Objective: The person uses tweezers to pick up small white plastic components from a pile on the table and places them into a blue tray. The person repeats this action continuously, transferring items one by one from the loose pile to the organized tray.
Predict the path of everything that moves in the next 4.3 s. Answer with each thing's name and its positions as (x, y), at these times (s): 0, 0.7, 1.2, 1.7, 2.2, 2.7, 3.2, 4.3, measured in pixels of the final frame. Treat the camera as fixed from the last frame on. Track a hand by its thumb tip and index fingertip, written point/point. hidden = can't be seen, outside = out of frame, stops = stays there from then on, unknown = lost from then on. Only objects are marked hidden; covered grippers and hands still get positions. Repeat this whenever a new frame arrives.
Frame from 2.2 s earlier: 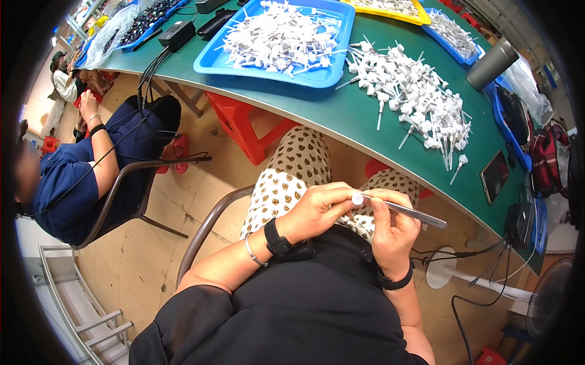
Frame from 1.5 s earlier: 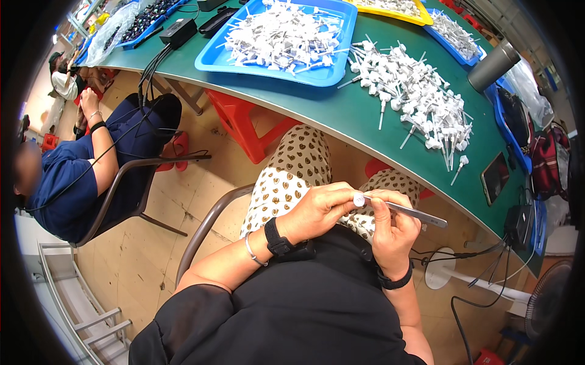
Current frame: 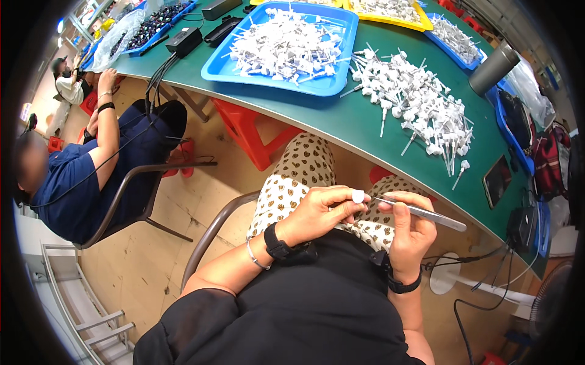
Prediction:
metal tweezers: (421, 213) (440, 214) (442, 215) (445, 217) (423, 216) (416, 215) stops
white plastic stemmed component: hidden hidden hidden (382, 80) (367, 195) (367, 201) stops
left hand: (358, 203)/(367, 197) (361, 93)/(367, 91) (358, 88)/(358, 88) (380, 92)/(378, 89) (360, 204)/(368, 196) (360, 207)/(367, 198) stops
right hand: (397, 203)/(397, 195) (416, 203)/(417, 193) (420, 202)/(419, 193) (425, 206)/(423, 194) (396, 205)/(395, 197) (384, 203)/(385, 199) stops

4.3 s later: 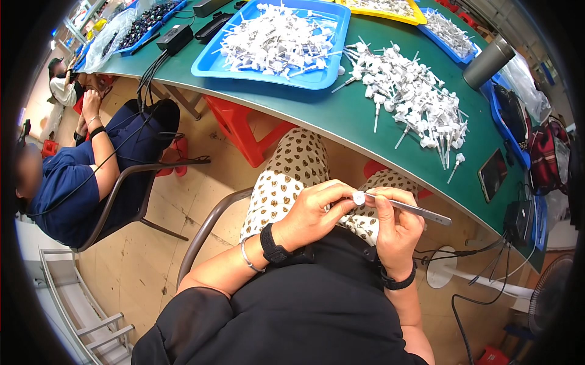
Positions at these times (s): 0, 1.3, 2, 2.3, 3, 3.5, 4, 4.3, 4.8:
right hand: (377, 197)/(376, 194) (379, 195)/(376, 190) (374, 198)/(373, 192) (370, 198)/(371, 194) stops

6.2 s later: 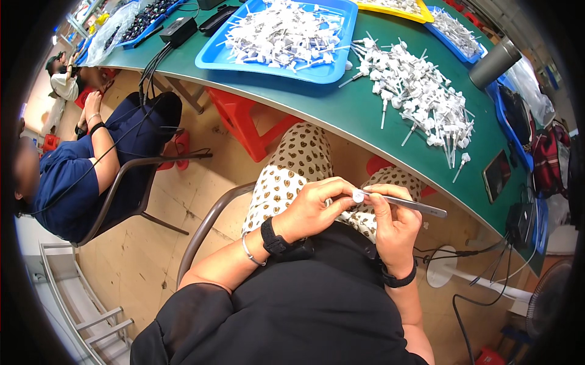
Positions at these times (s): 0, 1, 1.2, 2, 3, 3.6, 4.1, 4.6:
metal tweezers: (405, 203) (409, 201) (409, 202) (429, 199) (438, 203) (438, 206) (419, 202) (413, 204)
white plastic stemmed component: (386, 102) (386, 102) (386, 102) (386, 102) (392, 96) (376, 155) (365, 187) (363, 187)
left hand: (353, 202)/(358, 194) (352, 202)/(357, 195) (352, 201)/(357, 194) (352, 199)/(359, 194) (382, 101)/(375, 92) (367, 159)/(369, 149) (362, 192)/(360, 186) (363, 192)/(364, 189)
right hand: (371, 196)/(372, 189) (377, 193)/(376, 189) (379, 193)/(378, 189) (403, 190)/(399, 181) (409, 192)/(410, 184) (416, 197)/(414, 186) (392, 195)/(391, 183) (381, 193)/(383, 186)

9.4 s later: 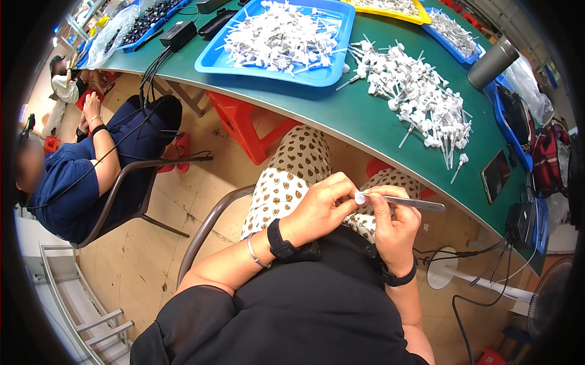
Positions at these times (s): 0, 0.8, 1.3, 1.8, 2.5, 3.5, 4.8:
metal tweezers: (404, 202) (405, 204) (401, 203) (402, 202) (405, 202) (430, 203) (435, 190)
white plastic stemmed component: (359, 198) (357, 195) (357, 197) (356, 197) (357, 194) (334, 123) hidden
left hand: (361, 202)/(355, 200) (358, 200)/(355, 196) (356, 200)/(351, 197) (356, 200)/(351, 198) (355, 199)/(352, 196) (335, 124)/(334, 120) (378, 64)/(345, 38)
right hand: (372, 195)/(372, 192) (370, 196)/(372, 189) (369, 196)/(370, 191) (371, 194)/(371, 190) (375, 193)/(373, 191) (406, 192)/(404, 184) (411, 179)/(411, 178)

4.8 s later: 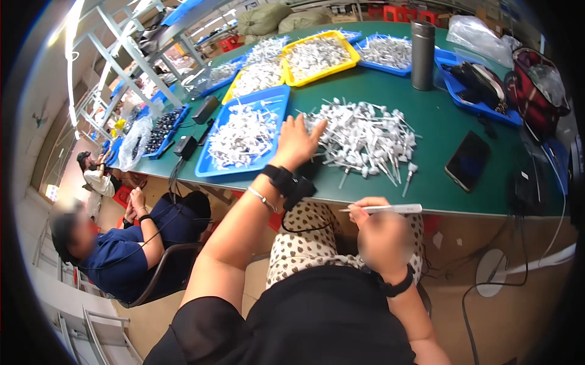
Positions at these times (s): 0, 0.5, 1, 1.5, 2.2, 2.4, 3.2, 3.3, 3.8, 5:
metal tweezers: (384, 209) (379, 208) (377, 211) (374, 214) (364, 228) (360, 226) stops
white plastic stemmed component: hidden hidden hidden (292, 123) (320, 227) (326, 229) (328, 232) (329, 233) (329, 234) (331, 237)
left hand: (324, 125)/(298, 115) (347, 120)/(323, 109) (305, 133)/(307, 129) (296, 143)/(298, 128) (319, 234)/(324, 224) (324, 235)/(326, 227) (327, 236)/(330, 233) stops
right hand: (354, 208)/(357, 207) (349, 210)/(352, 208) (348, 212)/(352, 211) (346, 216)/(349, 215) (343, 229)/(343, 221) (340, 228)/(340, 222) (336, 228)/(335, 223) (335, 229)/(335, 224) stops

